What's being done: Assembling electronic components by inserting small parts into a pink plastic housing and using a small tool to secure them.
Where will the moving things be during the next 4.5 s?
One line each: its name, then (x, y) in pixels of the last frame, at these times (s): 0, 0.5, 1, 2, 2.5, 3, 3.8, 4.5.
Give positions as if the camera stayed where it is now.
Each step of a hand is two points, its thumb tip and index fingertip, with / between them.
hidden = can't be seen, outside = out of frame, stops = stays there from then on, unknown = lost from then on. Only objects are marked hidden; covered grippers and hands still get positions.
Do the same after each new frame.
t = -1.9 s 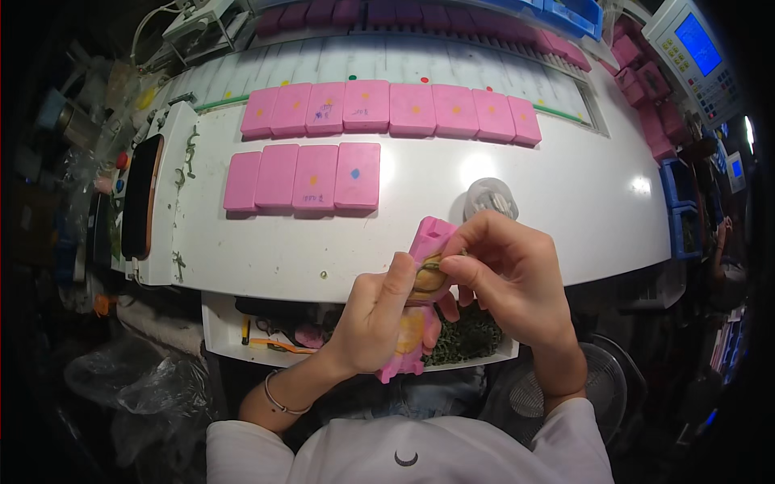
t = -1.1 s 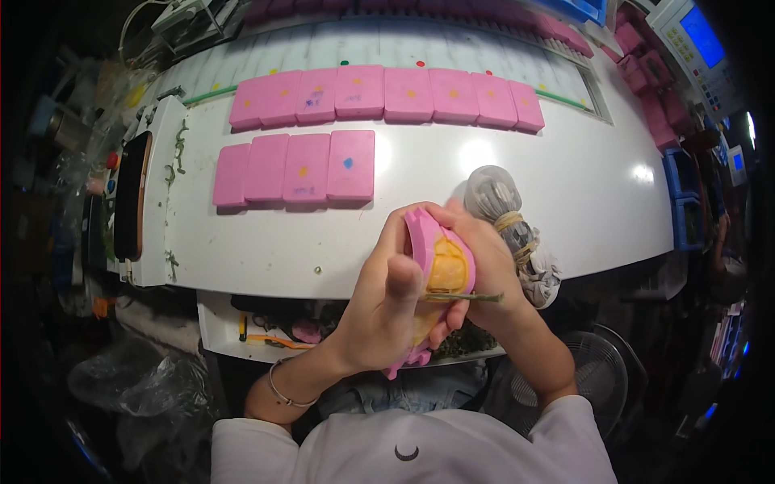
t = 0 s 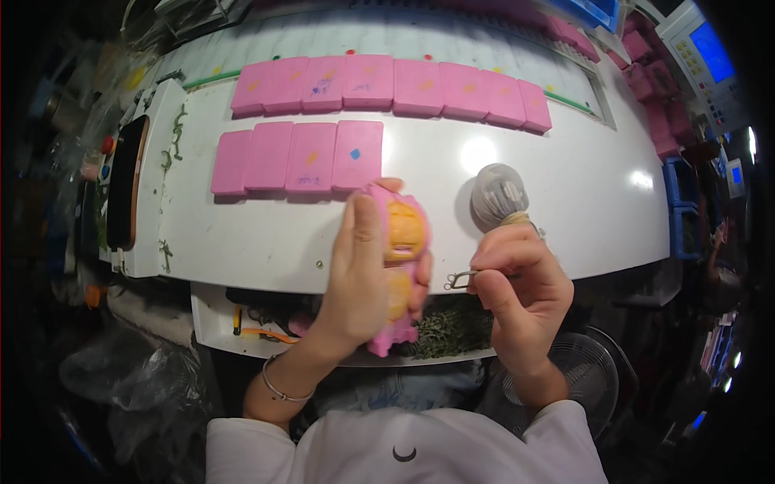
pink rubber mold with yellow cavity: (397, 264) (418, 327) (420, 333) (363, 252) (359, 247) (410, 253) (432, 245) (430, 224)
green looped wax piece: (464, 281) (441, 280) (433, 286) hidden hidden hidden hidden hidden
tied cloth powder pouch: (506, 208) (506, 208) (506, 208) (506, 208) (506, 208) (506, 208) (492, 212) (500, 247)
left hand: (356, 197)/(409, 204) (442, 300)/(435, 287) (445, 305)/(442, 290) (351, 191)/(364, 192) (277, 145)/(384, 152) (375, 187)/(434, 185) (406, 176)/(452, 185) (403, 177)/(425, 147)
right hand: (472, 278)/(479, 266) (459, 302)/(469, 266) (464, 304)/(474, 295) unknown

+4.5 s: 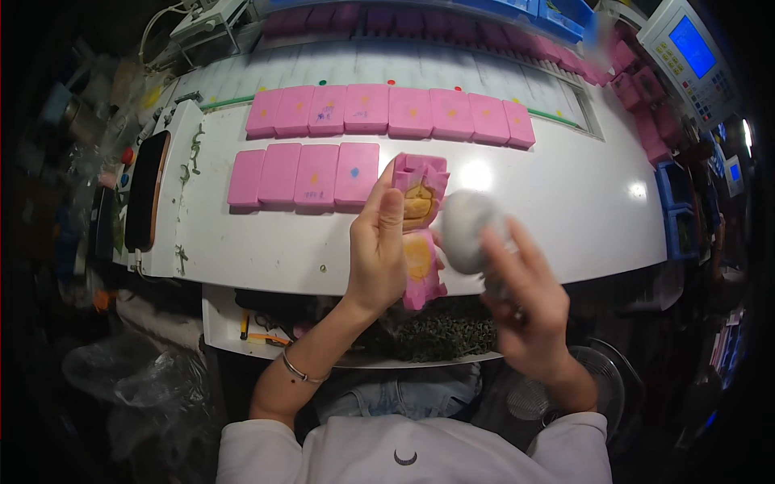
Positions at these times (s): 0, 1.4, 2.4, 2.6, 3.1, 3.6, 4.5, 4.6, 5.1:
pink rubber mold with yellow cavity: (419, 230) (301, 140) hidden hidden hidden hidden hidden hidden hidden
tied cloth powder pouch: (482, 248) (496, 247) (496, 247) (496, 247) (496, 247) (496, 247) (496, 247) (495, 249) (508, 200)
pink rubber mold with blue dot: (356, 174) (356, 174) (356, 174) (356, 174) (356, 174) (356, 174) (356, 174) (369, 183) (399, 204)
row of small pink molds: hidden hidden (554, 63) (554, 63) (556, 60) (576, 105) (604, 188) stops
left hand: (393, 187)/(414, 164) (280, 124)/(312, 140) (462, 68)/(454, 48) (516, 60)/(509, 35) (521, 58)/(516, 33) (561, 107)/(550, 79) (384, 197)/(372, 157) (402, 226)/(400, 181) (404, 215)/(384, 165)
right hand: (501, 298)/(484, 236) (383, 223)/(400, 165) (598, 147)/(604, 138) (604, 117)/(608, 111) (583, 72)/(588, 62) (601, 111)/(610, 109) (535, 280)/(549, 222) (503, 298)/(507, 231) (466, 246)/(480, 180)

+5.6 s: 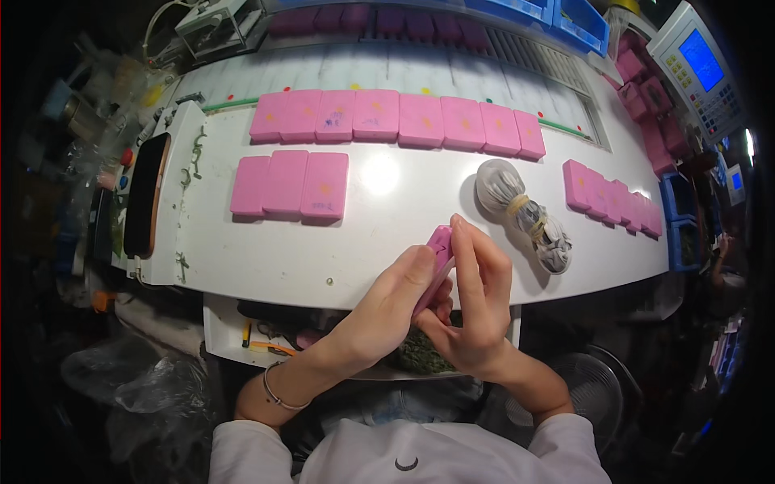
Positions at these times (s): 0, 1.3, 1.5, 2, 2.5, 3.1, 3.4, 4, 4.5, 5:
pink rubber mold with blue dot: (436, 260) (404, 304) (402, 300) (412, 291) (423, 297) (447, 271) (430, 262) (426, 258) (430, 253) (431, 275)
green looped wax piece: hidden (415, 273) (413, 269) (419, 271) (443, 283) (462, 278) (448, 274) (453, 278) (457, 273) (458, 273)
left hand: (423, 241)/(455, 270) (384, 242)/(439, 285) (382, 240)/(439, 282) (386, 227)/(444, 273) (406, 255)/(447, 245) (392, 260)/(450, 245) (373, 229)/(433, 237) (389, 217)/(431, 231) (399, 211)/(432, 226) (408, 215)/(440, 226)
right hand: (427, 299)/(455, 227) (451, 247)/(441, 238) (444, 252)/(440, 242) (449, 274)/(451, 264) (467, 237)/(444, 247) (462, 232)/(415, 260) (446, 291)/(462, 270) (441, 287)/(448, 270) (445, 274)/(454, 264) (453, 274)/(461, 266)

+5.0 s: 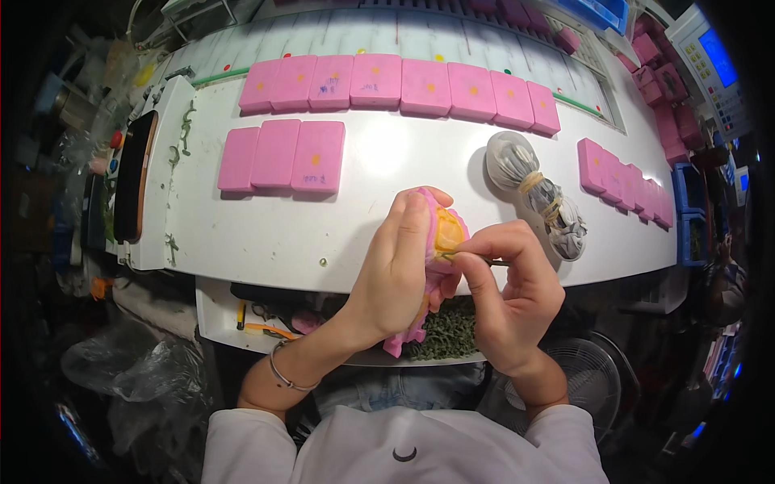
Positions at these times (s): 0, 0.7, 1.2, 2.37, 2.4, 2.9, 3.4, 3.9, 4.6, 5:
tied cloth powder pouch: (533, 188) (533, 188) (533, 188) (533, 188) (533, 188) (533, 188) (533, 188) (533, 188) (510, 189) (491, 207)
pink rubber mold with blue dot: (435, 260) (435, 326) (430, 344) (433, 355) (433, 355) (414, 330) (309, 235) (297, 209) (434, 245) (428, 238)
green looped wax piece: (465, 258) (463, 272) (468, 320) (452, 312) (453, 312) (429, 290) hidden hidden hidden hidden
left hand: (409, 190)/(446, 203) (456, 290)/(456, 271) (450, 311)/(457, 301) (460, 331)/(462, 316) (460, 330)/(462, 316) (438, 304)/(443, 286) (278, 162)/(304, 149) (245, 135)/(340, 144) (400, 185)/(445, 188) (404, 181)/(441, 177)
right hand: (460, 258)/(469, 250) (470, 280)/(470, 258) (489, 324)/(503, 302) (485, 323)/(480, 348) (488, 320)/(481, 352) (482, 299)/(463, 315) outside (329, 217)/(293, 179) (532, 225)/(519, 159) (511, 264)/(497, 192)

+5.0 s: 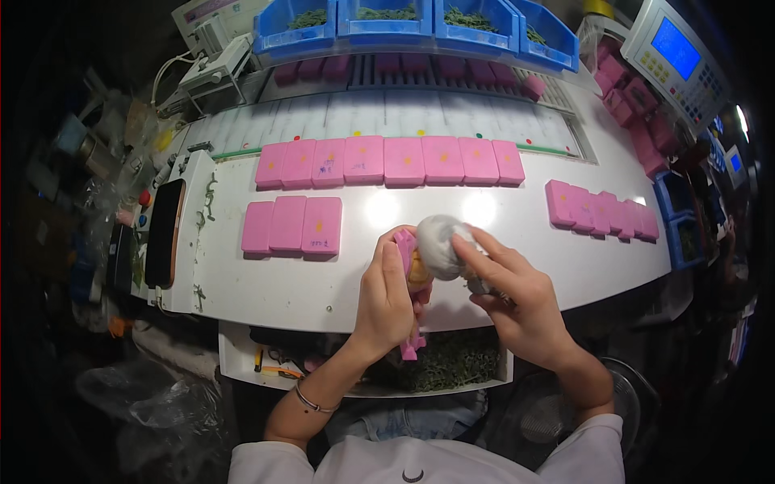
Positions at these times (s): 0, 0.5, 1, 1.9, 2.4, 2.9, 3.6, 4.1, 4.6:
tied cloth powder pouch: (455, 254) (438, 267) (456, 271) (464, 258) stops
pink rubber mold with blue dot: (411, 284) (408, 309) (372, 277) (403, 264) (345, 239) (208, 141) (221, 107) stops
narrow pink rubber mold: (510, 162) (510, 162) (510, 162) (510, 162) (510, 162) (516, 165) (518, 173) (425, 263) (425, 290)
left hand: (387, 241)/(419, 235) (383, 232)/(421, 235) (365, 229)/(400, 219) (433, 292)/(441, 243) (362, 235)/(395, 219) (221, 153)/(234, 159) (244, 121)/(232, 114) (420, 264)/(423, 239) (391, 266)/(444, 278)
right hand: (481, 299)/(454, 242) (480, 314)/(441, 265) (479, 318)/(462, 258) (435, 297)/(437, 272) (396, 274)/(390, 230) (512, 192)/(506, 142) (529, 200)/(517, 141) (444, 292)/(416, 214) (413, 337)/(445, 289)

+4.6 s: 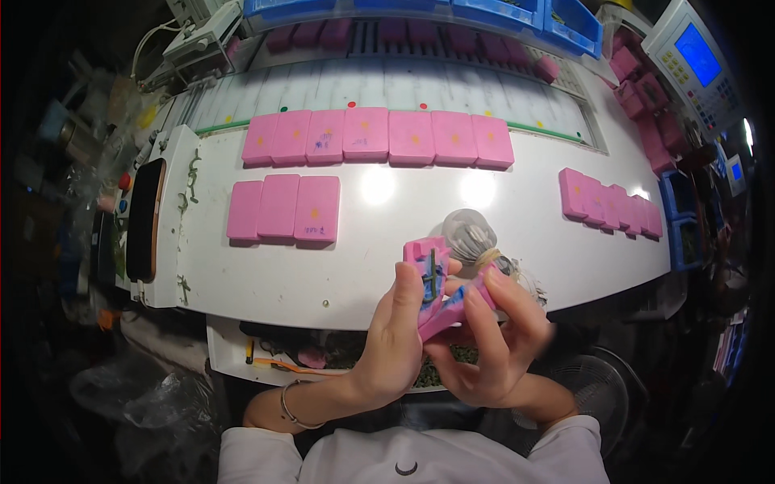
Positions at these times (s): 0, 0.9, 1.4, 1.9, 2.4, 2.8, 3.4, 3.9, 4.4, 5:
narrow pink rubber mold: (440, 290) (393, 299) (221, 212) stops
pink rubber mold with yellow dot: (493, 142) (493, 142) (493, 142) (510, 162) (428, 286) (417, 315) (413, 331) (409, 364) (419, 374) (418, 391)
green wax ring with stem: hidden hidden hidden hidden (426, 270) (414, 287) (419, 308) (440, 316) (432, 344) (472, 369)
left hand: (399, 261)/(456, 273) (398, 302)/(409, 296) (227, 227)/(196, 209) (257, 223)/(224, 192) (403, 263)/(465, 262) (378, 253)/(444, 274) (391, 259)/(442, 304) (433, 333)/(444, 301) (448, 357)/(448, 340) (447, 373)/(467, 360)
right hand: (421, 339)/(466, 295) (442, 299)/(449, 250) (523, 188)/(525, 157) (508, 185)/(513, 110) (423, 327)/(459, 265) (434, 356)/(423, 331) (442, 304)/(447, 292) (455, 331)/(471, 308) (466, 343)/(469, 365) (497, 350)/(508, 385)

